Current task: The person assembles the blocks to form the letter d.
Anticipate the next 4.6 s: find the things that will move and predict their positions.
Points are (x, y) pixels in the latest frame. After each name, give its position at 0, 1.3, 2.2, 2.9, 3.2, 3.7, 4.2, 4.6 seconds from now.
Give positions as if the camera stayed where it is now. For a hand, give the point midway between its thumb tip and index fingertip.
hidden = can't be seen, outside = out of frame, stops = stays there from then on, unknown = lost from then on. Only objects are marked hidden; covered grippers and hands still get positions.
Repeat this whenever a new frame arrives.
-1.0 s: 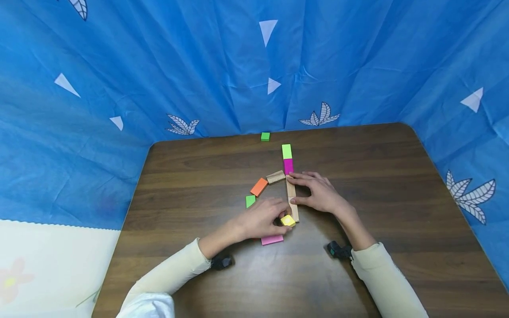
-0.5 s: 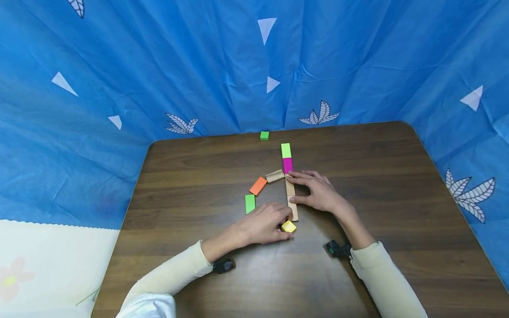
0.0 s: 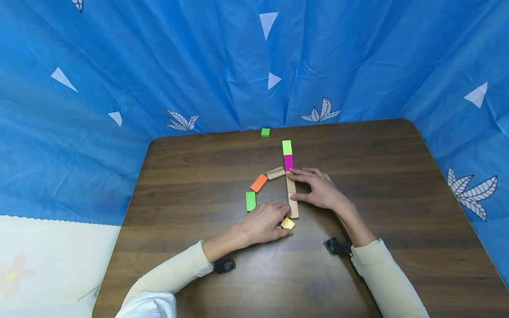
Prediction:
left hand: (289, 229) (293, 226) (294, 224) (286, 204) (264, 190) (252, 203) stops
right hand: (289, 186) (289, 186) (289, 185) (289, 186) (289, 186) (289, 186) (288, 178) (277, 145)

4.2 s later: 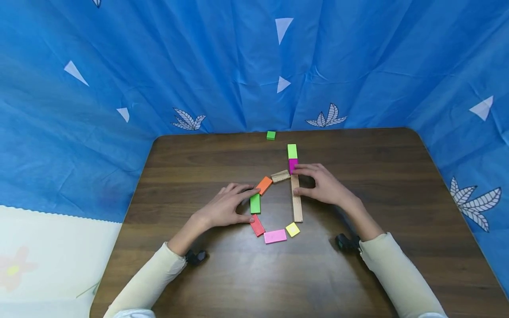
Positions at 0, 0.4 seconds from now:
right hand: (293, 182) (283, 148)

